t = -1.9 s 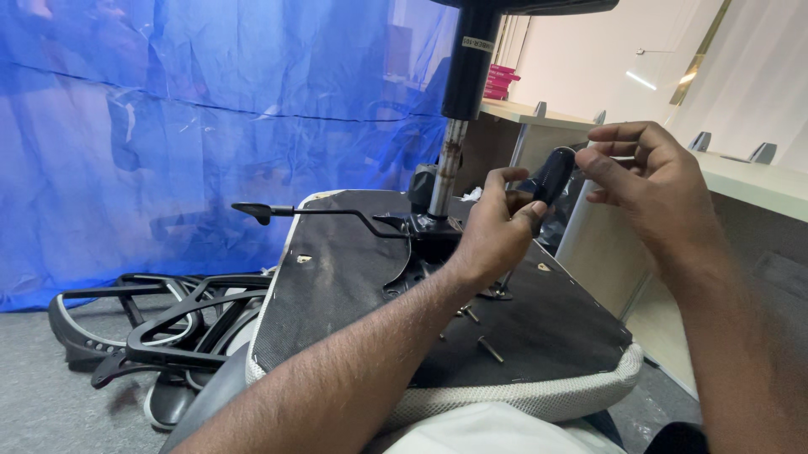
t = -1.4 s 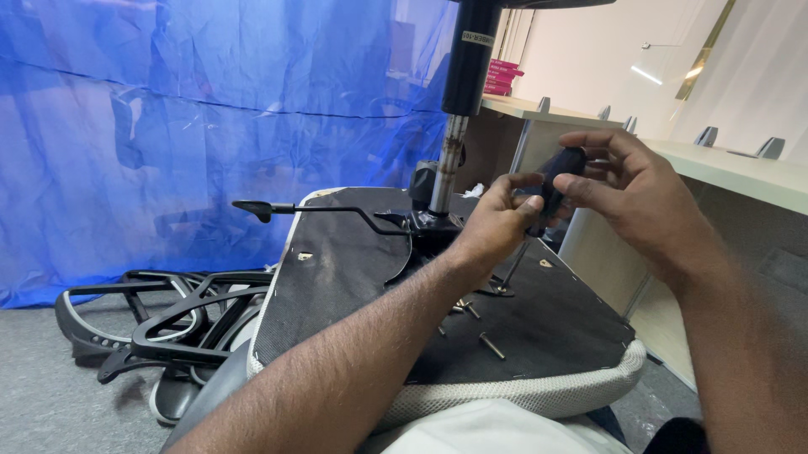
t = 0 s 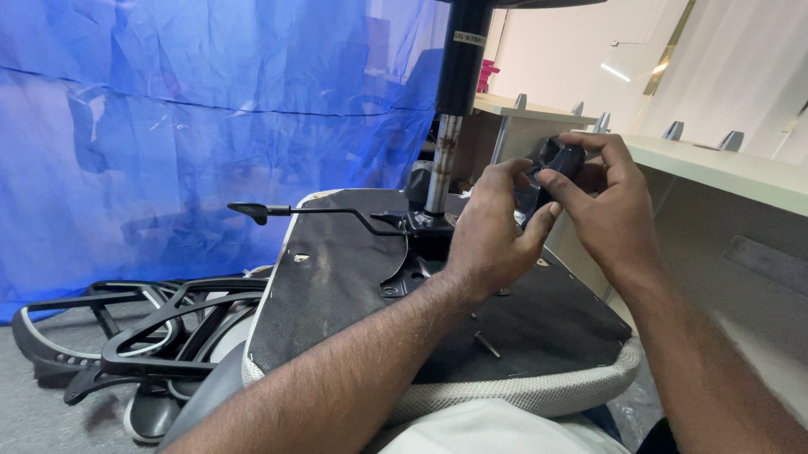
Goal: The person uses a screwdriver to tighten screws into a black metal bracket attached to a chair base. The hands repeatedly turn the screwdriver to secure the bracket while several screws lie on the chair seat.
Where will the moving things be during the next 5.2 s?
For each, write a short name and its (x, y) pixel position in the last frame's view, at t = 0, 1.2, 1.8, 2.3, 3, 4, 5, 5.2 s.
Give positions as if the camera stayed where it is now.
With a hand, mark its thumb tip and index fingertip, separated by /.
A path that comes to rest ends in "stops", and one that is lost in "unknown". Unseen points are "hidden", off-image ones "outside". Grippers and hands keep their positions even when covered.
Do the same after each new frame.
left hand: (553, 211)/(522, 165) (535, 214)/(520, 172) (527, 212)/(516, 176) (527, 209)/(527, 181) (526, 203)/(546, 190) (535, 189)/(523, 182) (550, 219)/(518, 168) (548, 220)/(518, 169)
right hand: (543, 178)/(562, 144) (549, 164)/(569, 155) (566, 169)/(584, 145) (543, 190)/(554, 143) (558, 188)/(549, 144) (544, 177)/(558, 145) (527, 171)/(576, 153) (527, 175)/(576, 166)

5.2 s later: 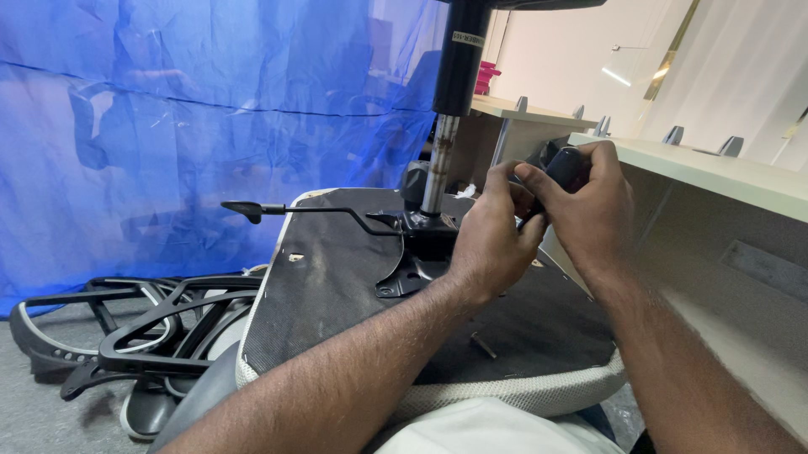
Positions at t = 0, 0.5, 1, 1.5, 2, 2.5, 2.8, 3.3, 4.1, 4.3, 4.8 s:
black-handled screwdriver: (538, 206) (536, 190) (534, 198) (530, 203) (528, 206) (538, 189) (524, 212) (520, 211) (530, 198) (532, 198) (552, 186)
left hand: (541, 218)/(512, 167) (530, 209)/(507, 168) (522, 205)/(519, 178) (519, 203)/(529, 186) (517, 201)/(533, 191) (533, 209)/(521, 179) (540, 221)/(516, 174) (530, 218)/(514, 172) (532, 215)/(517, 181) (528, 213)/(519, 179) (535, 210)/(542, 188)
right hand: (520, 173)/(569, 165) (553, 165)/(575, 155) (546, 182)/(561, 142) (546, 189)/(551, 142) (542, 197)/(552, 145) (536, 194)/(559, 147) (531, 192)/(562, 148) (517, 187)/(561, 148) (549, 172)/(579, 144) (542, 180)/(569, 140) (536, 192)/(553, 139)

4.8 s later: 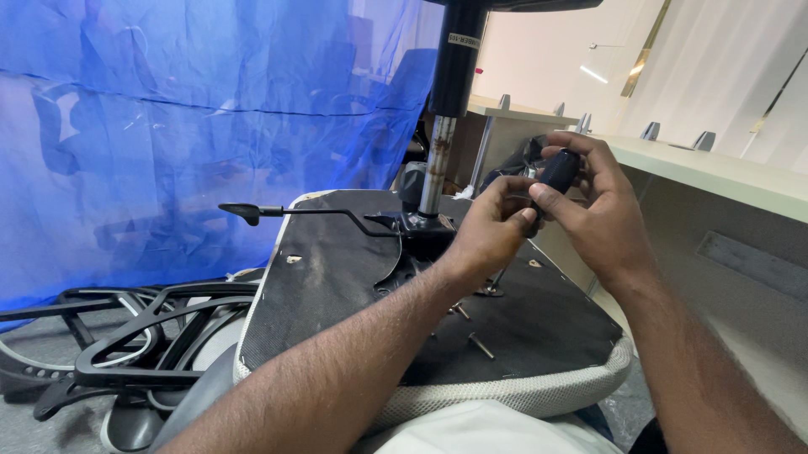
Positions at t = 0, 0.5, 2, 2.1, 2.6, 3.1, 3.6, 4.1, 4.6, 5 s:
black-handled screwdriver: (549, 184) (533, 207) (529, 207) (528, 207) (535, 204) (530, 198) (533, 203) (533, 199) (527, 204) (527, 203)
left hand: (532, 208)/(537, 187) (519, 202)/(536, 191) (542, 220)/(516, 171) (540, 221)/(517, 176) (540, 219)/(520, 179) (518, 211)/(516, 184) (522, 210)/(530, 195) (530, 201)/(527, 187) (543, 215)/(517, 169) (541, 215)/(518, 169)
right hand: (534, 190)/(550, 138) (546, 193)/(551, 138) (524, 178)/(558, 144) (522, 176)/(559, 144) (533, 178)/(562, 145) (548, 179)/(566, 143) (549, 191)/(552, 139) (545, 189)/(549, 139) (529, 185)/(552, 141) (521, 179)/(551, 137)

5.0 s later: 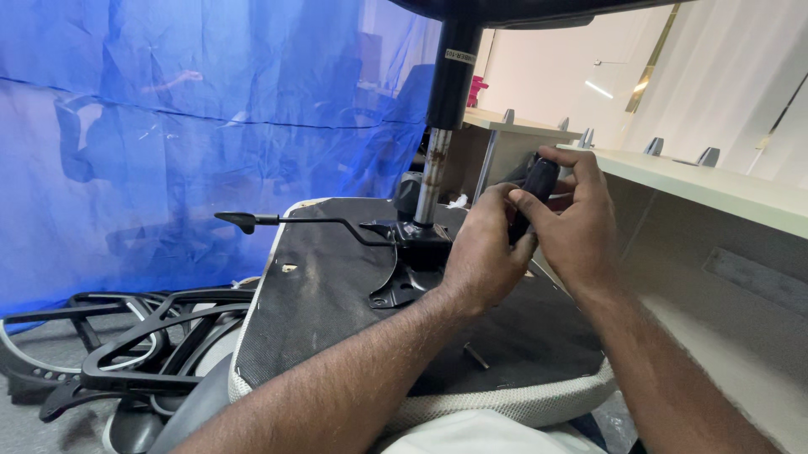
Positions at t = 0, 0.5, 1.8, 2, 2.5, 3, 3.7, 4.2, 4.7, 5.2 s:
black-handled screwdriver: (521, 219) (532, 194) (539, 216) (540, 219) (533, 219) (528, 219) (529, 217) (523, 198) (526, 197) (527, 212)
left hand: (535, 232)/(513, 186) (526, 237)/(509, 188) (526, 224)/(528, 206) (524, 227)/(530, 212) (516, 223)/(532, 216) (512, 212)/(509, 205) (533, 232)/(507, 189) (518, 228)/(504, 174) (521, 228)/(495, 184) (523, 223)/(504, 192)
right hand: (516, 196)/(545, 156) (512, 194)/(551, 157) (559, 201)/(561, 155) (565, 204)/(557, 158) (554, 203)/(551, 158) (537, 201)/(545, 161) (524, 193)/(563, 167) (507, 187)/(539, 160) (505, 192)/(542, 160) (534, 195)/(560, 156)

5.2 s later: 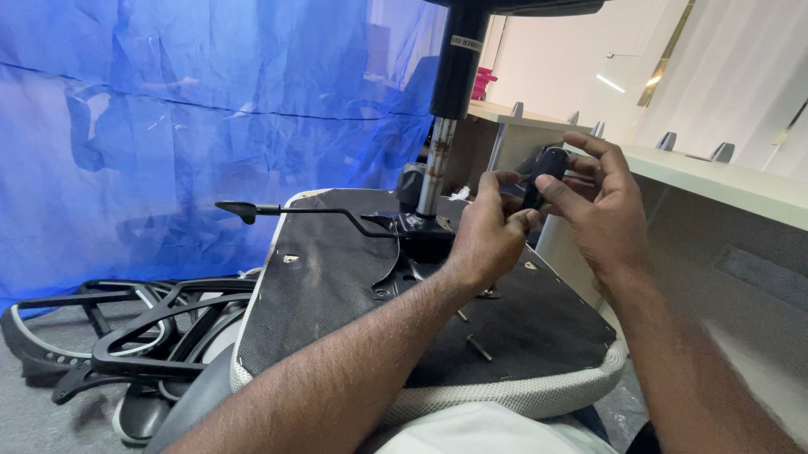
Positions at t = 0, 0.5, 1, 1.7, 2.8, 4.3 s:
black-handled screwdriver: (534, 199) (540, 203) (538, 201) (536, 198) (518, 208) (528, 203)
left hand: (530, 211)/(511, 179) (528, 209)/(525, 191) (522, 208)/(525, 196) (523, 200)/(521, 187) (526, 218)/(504, 172) (519, 208)/(518, 189)
right hand: (541, 181)/(568, 141) (549, 177)/(556, 137) (558, 182)/(553, 141) (552, 179)/(550, 138) (507, 173)/(543, 146) (536, 186)/(549, 147)

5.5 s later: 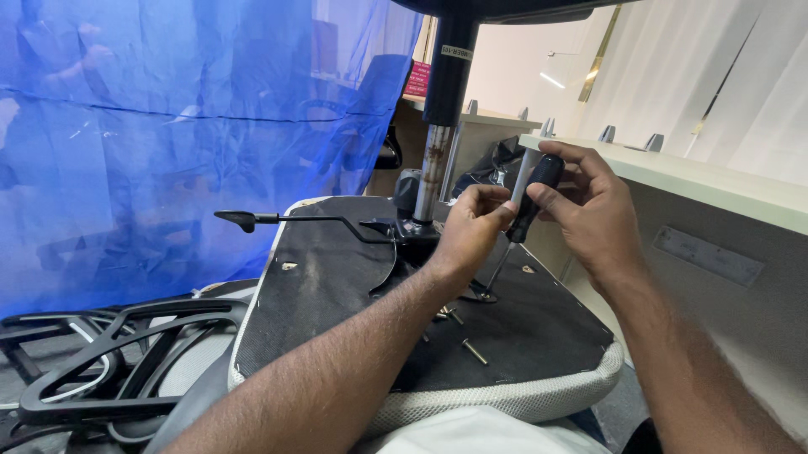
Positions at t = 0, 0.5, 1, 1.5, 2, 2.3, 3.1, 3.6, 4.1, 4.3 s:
black-handled screwdriver: (526, 213) (533, 211) (544, 192) (521, 199) (523, 204) (521, 206) (522, 204) (520, 207) (528, 186) (534, 184)
left hand: (514, 202)/(509, 193) (540, 227)/(520, 188) (535, 227)/(516, 196) (519, 213)/(505, 189) (512, 212)/(519, 200) (513, 204)/(526, 199) (505, 191)/(498, 193) (530, 217)/(507, 172) (520, 217)/(499, 174) (523, 217)/(499, 178)
right hand: (530, 188)/(540, 148) (527, 182)/(564, 154) (515, 181)/(564, 156) (537, 182)/(565, 140) (541, 184)/(542, 146) (547, 183)/(535, 143) (522, 180)/(530, 141) (508, 176)/(543, 145) (507, 178)/(550, 148) (515, 178)/(556, 143)

